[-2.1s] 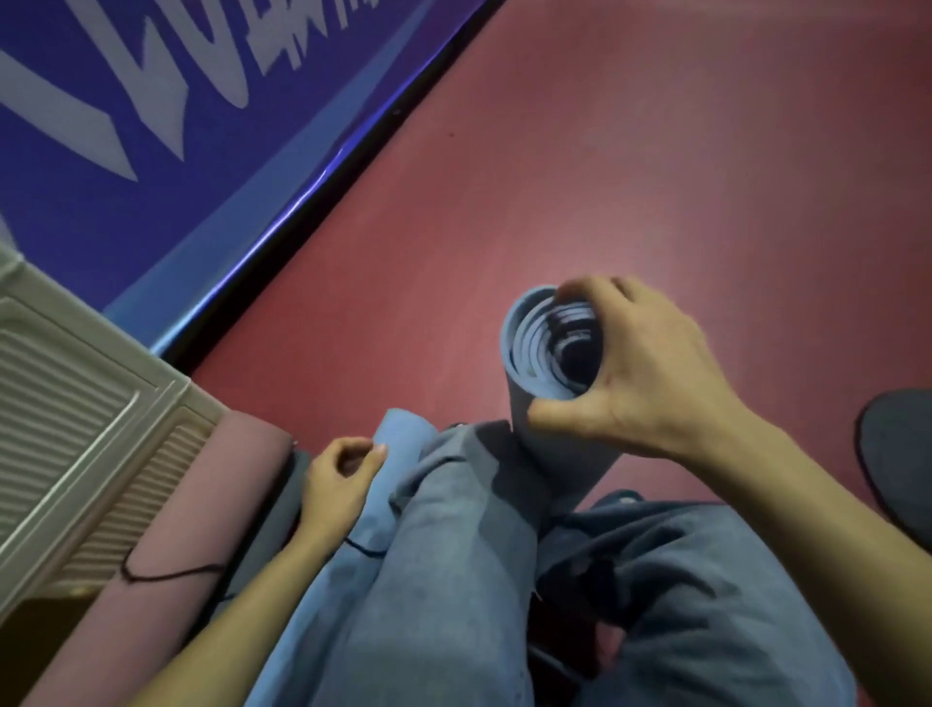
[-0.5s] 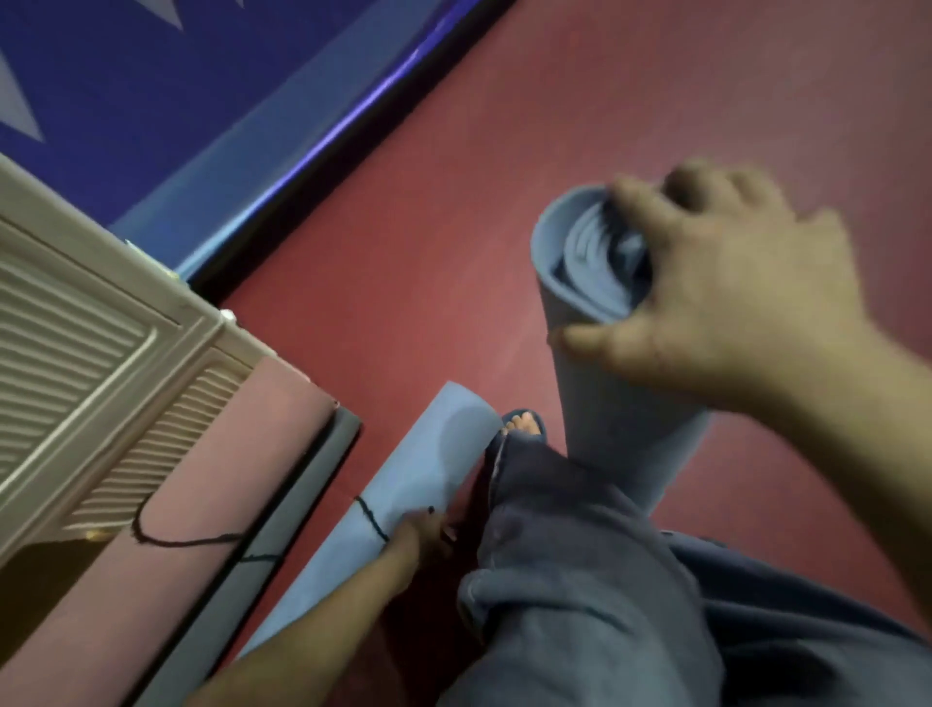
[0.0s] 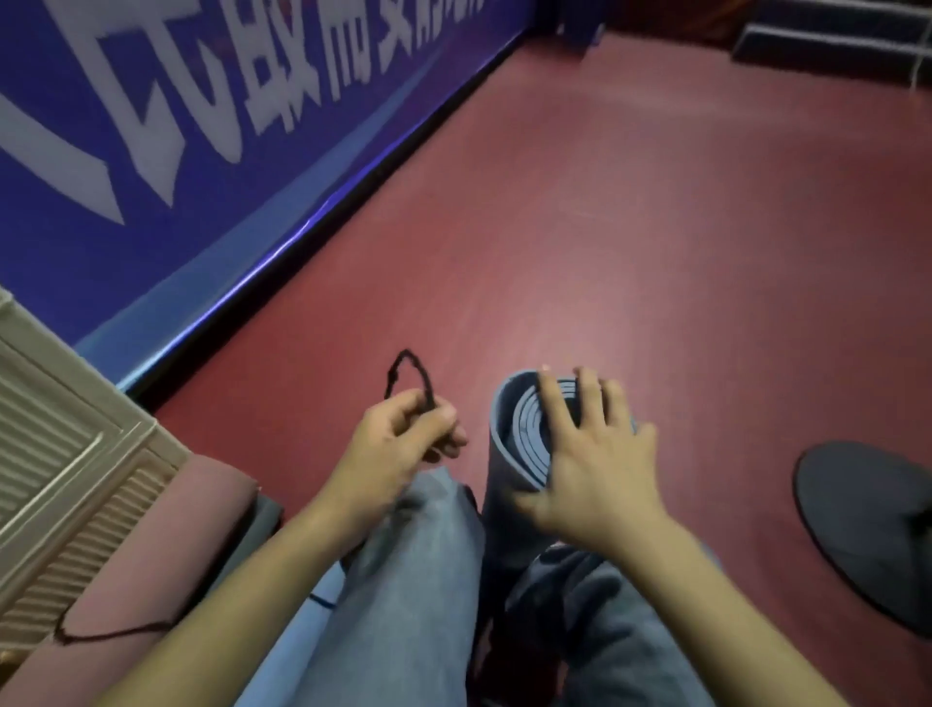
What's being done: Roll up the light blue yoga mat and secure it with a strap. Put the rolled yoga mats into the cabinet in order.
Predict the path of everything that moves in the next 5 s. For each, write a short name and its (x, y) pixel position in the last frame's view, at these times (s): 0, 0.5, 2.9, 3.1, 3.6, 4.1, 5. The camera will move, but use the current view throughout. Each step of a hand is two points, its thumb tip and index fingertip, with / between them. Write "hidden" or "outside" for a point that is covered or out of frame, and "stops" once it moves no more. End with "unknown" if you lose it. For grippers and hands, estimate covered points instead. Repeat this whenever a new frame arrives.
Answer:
light blue yoga mat: (524, 474) (563, 494) (593, 450) (593, 450) (606, 401) (651, 190) hidden
black elastic strap: (409, 376) (544, 425) (557, 520) (553, 499) (560, 496) (540, 368) hidden
left hand: (453, 417)/(457, 426) (529, 509)/(542, 446) (519, 458)/(506, 468) (507, 446)/(489, 453) (568, 513)/(537, 435) (585, 334)/(478, 213) unknown
right hand: (508, 484)/(546, 365) (549, 475)/(584, 393) (643, 459)/(643, 459) (602, 456)/(630, 470) (600, 528)/(589, 488) (524, 427)/(542, 312) unknown

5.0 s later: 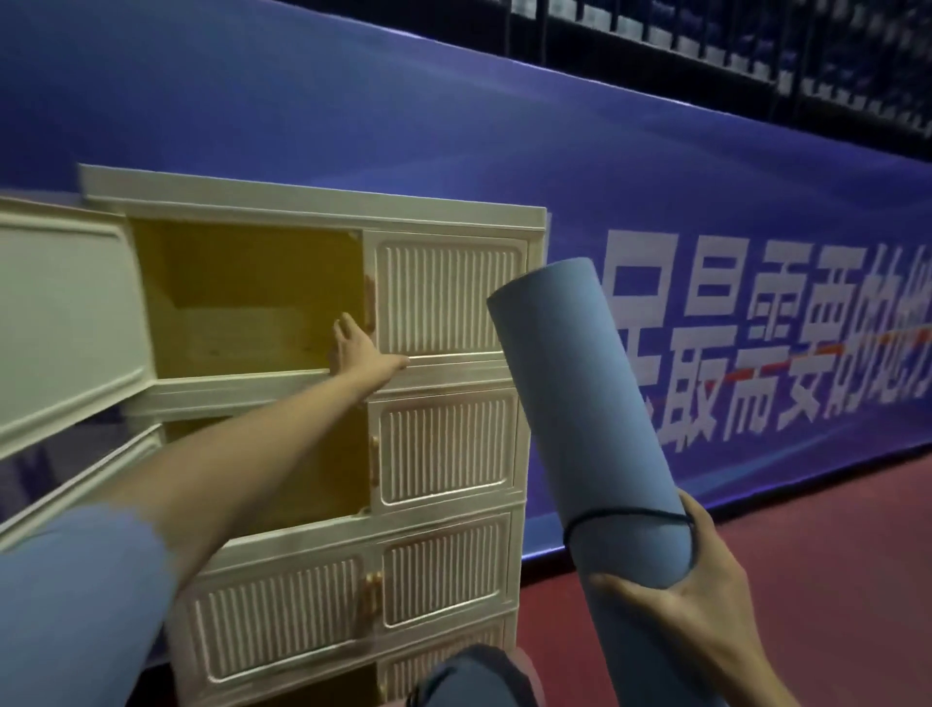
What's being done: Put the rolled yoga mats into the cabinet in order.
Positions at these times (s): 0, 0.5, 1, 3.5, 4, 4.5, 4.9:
light blue yoga mat: (615, 496) (497, 495) (425, 440) hidden (337, 334) stops
black elastic strap: (623, 513) (523, 515) (421, 413) hidden (339, 354) (312, 330) (312, 330)
cream ribbed cabinet door: (66, 328) (66, 328) (66, 328) (66, 328) (66, 328) (66, 328) (46, 324)
cream ribbed cabinet door: (449, 297) (481, 300) (538, 305) (534, 300) (526, 311) (483, 302) (487, 302)
right hand: (599, 596)/(649, 494) (506, 629)/(558, 487) (421, 499)/(475, 413) (516, 304)/(572, 231) (512, 317)/(527, 319) (453, 311)/(450, 336) (462, 314)/(457, 333)

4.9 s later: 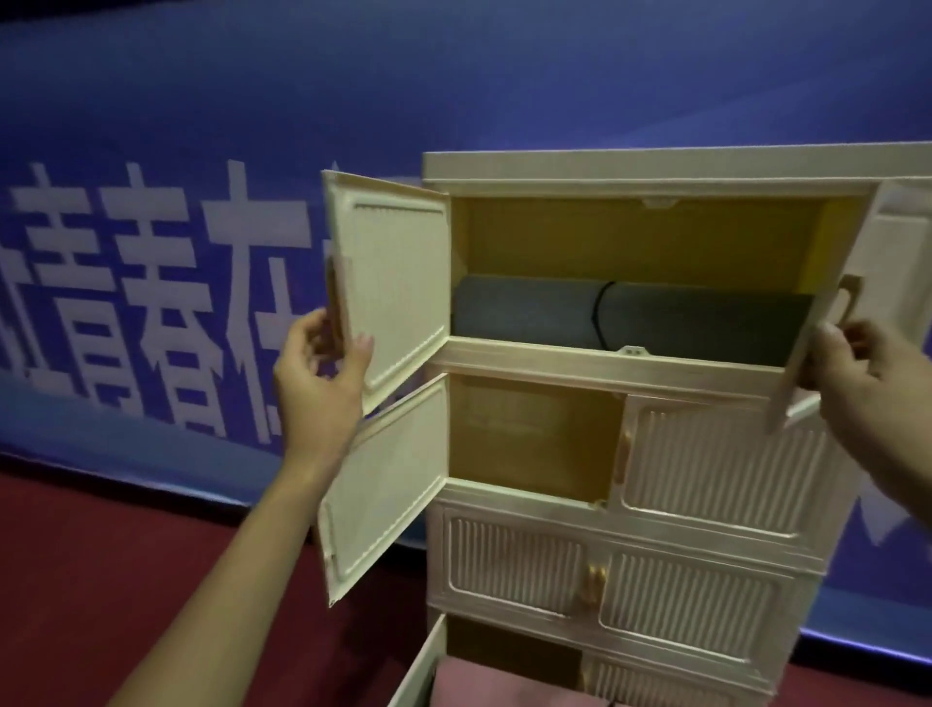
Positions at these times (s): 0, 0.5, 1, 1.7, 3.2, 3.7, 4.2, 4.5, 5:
pink yoga mat: (510, 690) (510, 690) (510, 690) (510, 690) outside outside (646, 651) (616, 586) (573, 526)
cream ribbed cabinet door: (393, 284) (526, 285) (524, 275) (541, 272) stops
cream ribbed cabinet door: (866, 299) (804, 287) (767, 279) stops
cream ribbed cabinet door: (721, 466) (721, 466) (721, 466) (729, 472) (921, 583) stops
left hand: (372, 336)/(343, 310) (636, 344)/(614, 322) (620, 338)/(618, 333) (668, 457)/(639, 439) outside unknown
right hand: (822, 316)/(800, 340) (736, 307)/(708, 339) (658, 292)/(642, 306) (693, 602)/(686, 611) (676, 698)/(689, 693) outside outside/(698, 696) (712, 655)/(713, 544) (632, 526)/(617, 449)

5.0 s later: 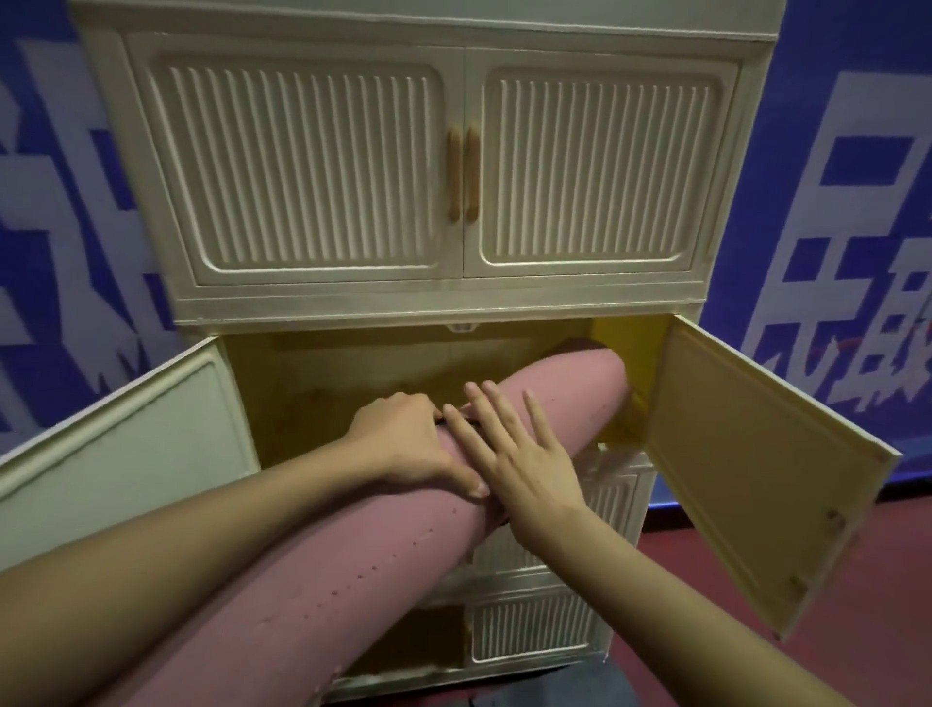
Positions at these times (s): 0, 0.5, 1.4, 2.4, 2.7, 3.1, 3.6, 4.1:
pink yoga mat: (415, 503) (403, 483) (454, 384) (461, 407) (464, 411) (454, 419) stops
cream ribbed cabinet door: (124, 452) (124, 452) (124, 452) (124, 452) (124, 452) (124, 452) (124, 452) (161, 500)
left hand: (491, 485)/(446, 435) (425, 517)/(367, 456) (429, 433)/(427, 354) (416, 420)/(384, 417) (418, 422)/(397, 413) (529, 491)/(505, 458) (265, 660)/(220, 620) (150, 650)/(50, 637)
right hand: (484, 481)/(454, 394) (498, 494)/(463, 412) (521, 424)/(535, 387) (518, 430)/(520, 397) (532, 428)/(519, 396) (495, 436)/(485, 410) (570, 545)/(565, 529) (849, 496)/(908, 477)

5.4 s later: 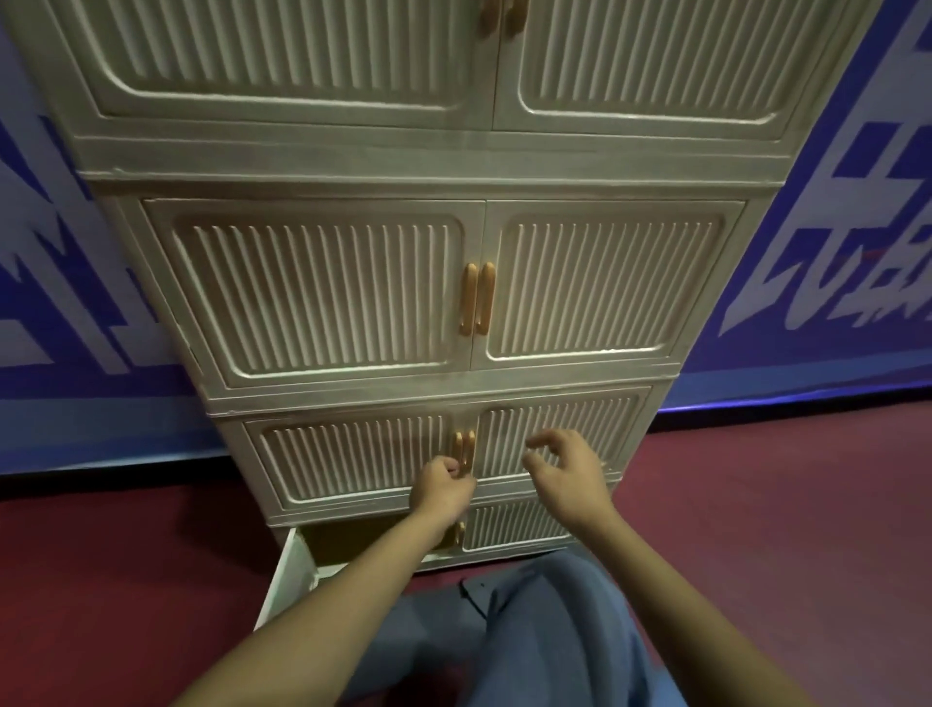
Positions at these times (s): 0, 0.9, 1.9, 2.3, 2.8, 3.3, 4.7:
cream ribbed cabinet door: (354, 456) (364, 464) (317, 545) (294, 562) (244, 556) stops
cream ribbed cabinet door: (561, 433) (585, 452) (680, 516) (863, 601) (863, 601) (792, 543) (725, 508)
left hand: (468, 476)/(457, 462) (493, 473)/(470, 470) (505, 542)/(507, 504) (377, 592)/(345, 576) (373, 549)/(376, 532) (441, 521)/(425, 524) (541, 646)/(511, 576)
right hand: (526, 455)/(525, 445) (587, 528)/(585, 534) (538, 616)/(530, 597) (526, 549)/(582, 482) (576, 527)/(595, 492) (668, 592)/(693, 571) (621, 524)/(626, 495)

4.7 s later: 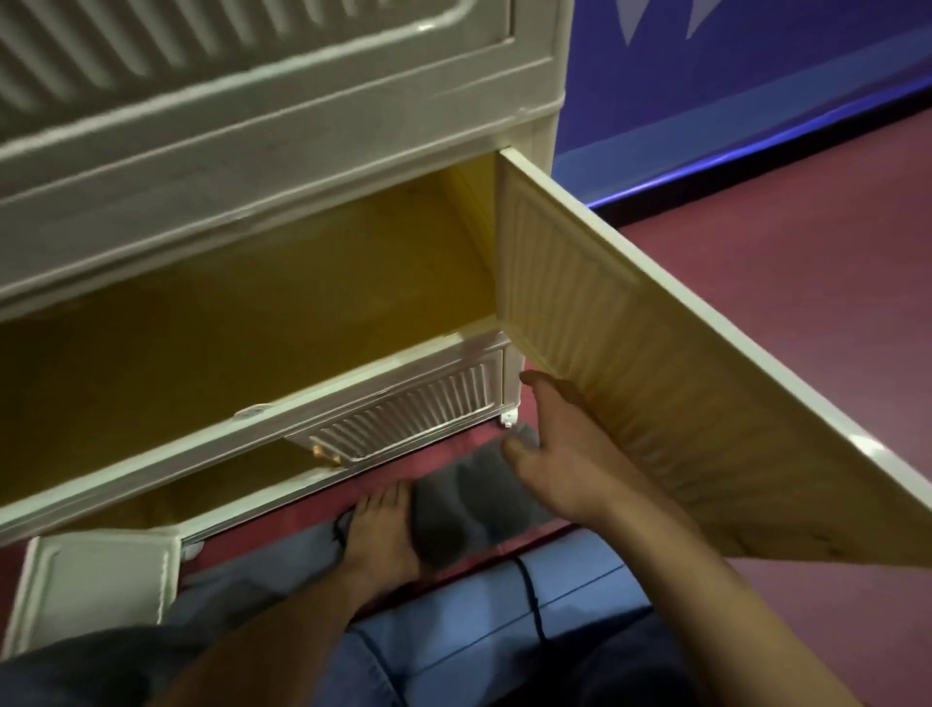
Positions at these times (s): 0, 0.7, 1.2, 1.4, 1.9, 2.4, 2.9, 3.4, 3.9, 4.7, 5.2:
dark gray yoga mat: (371, 542) (285, 570) (280, 508) (244, 530) (62, 580) (47, 457) (132, 388) (167, 355) (194, 358) (33, 429) (39, 459)
cream ribbed cabinet door: (684, 394) (684, 394) (684, 394) (684, 394) (684, 394) (684, 394) (684, 394) (684, 394) (684, 394) (684, 394) (605, 402)
left hand: (446, 570)/(409, 483) (384, 564)/(270, 442) (384, 503)/(272, 415) (315, 554)/(226, 396) (126, 702)/(7, 497) (141, 517)/(60, 354) (127, 451)/(79, 347) (114, 405)/(75, 382) (150, 437)/(107, 320) outside outside
right hand: (503, 428)/(518, 370) (462, 495)/(494, 474) (246, 593)/(342, 504) (248, 560)/(338, 500) (150, 533)/(238, 478) (260, 458)/(300, 277) (293, 371)/(314, 333) (352, 347)/(368, 297) (289, 371)/(246, 270) (180, 401)/(174, 344) (624, 375)/(654, 382)

